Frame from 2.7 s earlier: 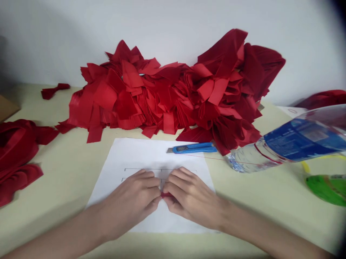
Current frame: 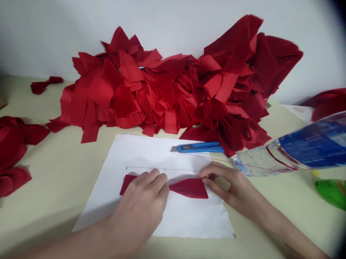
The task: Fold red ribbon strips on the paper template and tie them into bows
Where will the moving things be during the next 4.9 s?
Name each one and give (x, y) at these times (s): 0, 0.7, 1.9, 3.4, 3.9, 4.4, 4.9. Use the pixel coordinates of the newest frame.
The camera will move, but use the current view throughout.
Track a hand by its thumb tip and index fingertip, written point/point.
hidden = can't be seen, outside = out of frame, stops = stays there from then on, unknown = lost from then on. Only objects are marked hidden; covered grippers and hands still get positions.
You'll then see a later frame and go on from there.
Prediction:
red ribbon bow: (168, 187) (166, 186) (166, 186) (161, 167) (161, 168) (154, 153) (160, 165)
white paper template: (159, 185) (159, 185) (159, 185) (159, 185) (186, 208) (170, 189) (170, 189)
thin red thread: (204, 173) (201, 177) (172, 182) (187, 166) (191, 144) (193, 130) (190, 130)
left hand: (160, 190)/(160, 198) (162, 182)/(166, 188) (159, 185)/(162, 189) (163, 171)/(160, 176) (162, 169)/(159, 173) (155, 154)/(152, 158) (161, 167)/(162, 166)
right hand: (206, 178)/(201, 180) (207, 180)/(205, 182) (171, 185)/(171, 190) (194, 163)/(193, 169) (210, 133)/(206, 144) (226, 112)/(215, 123) (204, 120)/(206, 134)

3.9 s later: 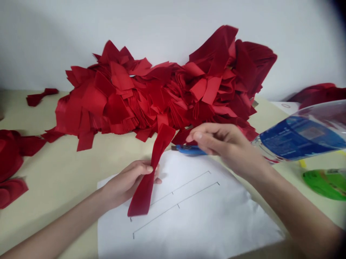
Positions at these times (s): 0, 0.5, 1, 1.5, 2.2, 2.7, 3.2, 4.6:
red ribbon bow: (152, 169) (146, 156) (151, 167) (169, 169) (150, 161) (159, 169) (162, 186) (162, 176)
white paper template: (176, 205) (161, 188) stops
thin red thread: (181, 145) (182, 131) (179, 131) (177, 128) (163, 164) (171, 166) (174, 179) (171, 172)
left hand: (154, 170)/(151, 175) (147, 156)/(144, 160) (152, 168)/(154, 167) (164, 176)/(165, 174) (152, 165)/(160, 162) (160, 172)/(168, 169) (159, 190)/(173, 186) (162, 179)/(170, 176)
right hand: (193, 134)/(191, 144) (204, 114)/(197, 124) (187, 122)/(189, 134) (187, 112)/(183, 123) (177, 163)/(173, 172) (182, 165)/(183, 175) (184, 174)/(182, 181) (173, 173)/(173, 179)

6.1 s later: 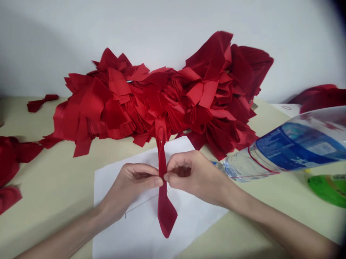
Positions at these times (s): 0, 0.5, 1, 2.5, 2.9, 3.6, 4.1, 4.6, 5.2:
red ribbon bow: (163, 178) (164, 183) (160, 179) (169, 239) (164, 184) (161, 178) (161, 179) (161, 184) (161, 172)
left hand: (164, 181)/(162, 179) (166, 186)/(162, 184) (161, 173)/(161, 180) (169, 235)/(159, 241) (168, 181)/(164, 188) (162, 168)/(164, 179) (161, 174)/(166, 177) (160, 179)/(159, 184) (158, 171)/(159, 176)
right hand: (169, 177)/(170, 183) (168, 182)/(171, 186) (169, 174)/(171, 181) (179, 225)/(182, 241) (177, 180)/(177, 192) (170, 176)/(167, 185) (165, 174)/(161, 170) (162, 183)/(154, 181) (158, 171)/(172, 175)

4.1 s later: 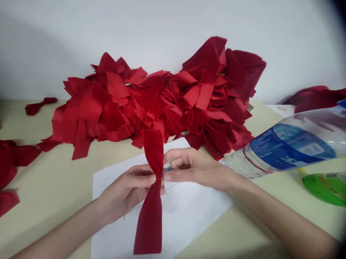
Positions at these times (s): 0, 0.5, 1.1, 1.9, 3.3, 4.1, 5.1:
red ribbon bow: (158, 180) (158, 185) (159, 173) (152, 173) (155, 174) stops
left hand: (159, 176)/(164, 178) (158, 180)/(157, 185) (156, 172)/(157, 178) (154, 166)/(159, 173) (156, 167)/(153, 177) (155, 170)/(161, 172) (157, 171)/(158, 179)
right hand: (162, 175)/(159, 172) (159, 184)/(151, 182) (155, 173)/(170, 176) (160, 167)/(151, 145) (161, 170)/(157, 174) (159, 171)/(157, 169) (159, 170)/(159, 174)

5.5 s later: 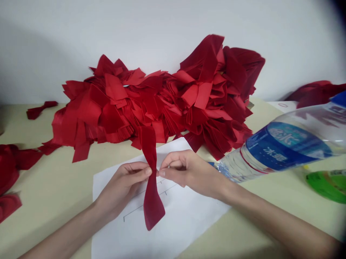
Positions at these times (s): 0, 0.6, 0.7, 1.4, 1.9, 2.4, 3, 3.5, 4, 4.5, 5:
red ribbon bow: (153, 174) (157, 181) (156, 180) (158, 177) (159, 176) (157, 176) (158, 172) (157, 171) (153, 169) (157, 171) (156, 175)
left hand: (155, 168)/(153, 179) (158, 173)/(160, 183) (157, 173)/(159, 179) (160, 174)/(162, 174) (162, 179)/(170, 178) (157, 171)/(161, 159) (156, 173)/(155, 173) (156, 176)/(155, 176) (155, 170)/(153, 171) (159, 169)/(163, 176) (161, 177)/(158, 186)
right hand: (158, 173)/(163, 177) (159, 180)/(151, 178) (158, 179)/(153, 181) (157, 172)/(159, 176) (157, 175)/(164, 172) (160, 172)/(161, 166) (159, 171)/(166, 176) (159, 173)/(160, 178) (154, 174)/(158, 179) (158, 168)/(161, 170) (154, 178)/(160, 179)

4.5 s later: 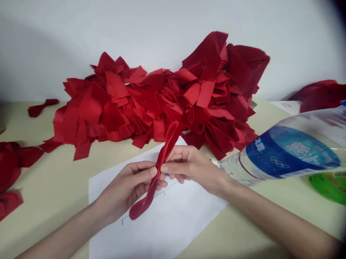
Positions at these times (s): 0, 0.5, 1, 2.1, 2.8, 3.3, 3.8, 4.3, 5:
red ribbon bow: (158, 170) (157, 174) (155, 170) (157, 176) (152, 178) (148, 175) (147, 175) (151, 177) (166, 198)
blue utility knife: (187, 171) (187, 171) (187, 171) (187, 171) (187, 171) (186, 159) (178, 160) (179, 161) (188, 157)
left hand: (160, 168)/(164, 175) (162, 177)/(159, 185) (160, 171)/(158, 172) (161, 170)/(162, 158) (156, 173)/(159, 181) (152, 169)/(155, 179) (151, 168)/(153, 178) (156, 173)/(154, 186) (173, 201)/(177, 215)
right hand: (159, 167)/(162, 169) (155, 177)/(160, 178) (160, 170)/(159, 175) (159, 169)/(160, 176) (167, 159)/(167, 165) (175, 164)/(171, 161) (172, 169)/(169, 168) (170, 170)/(164, 173) (169, 165)/(165, 165)

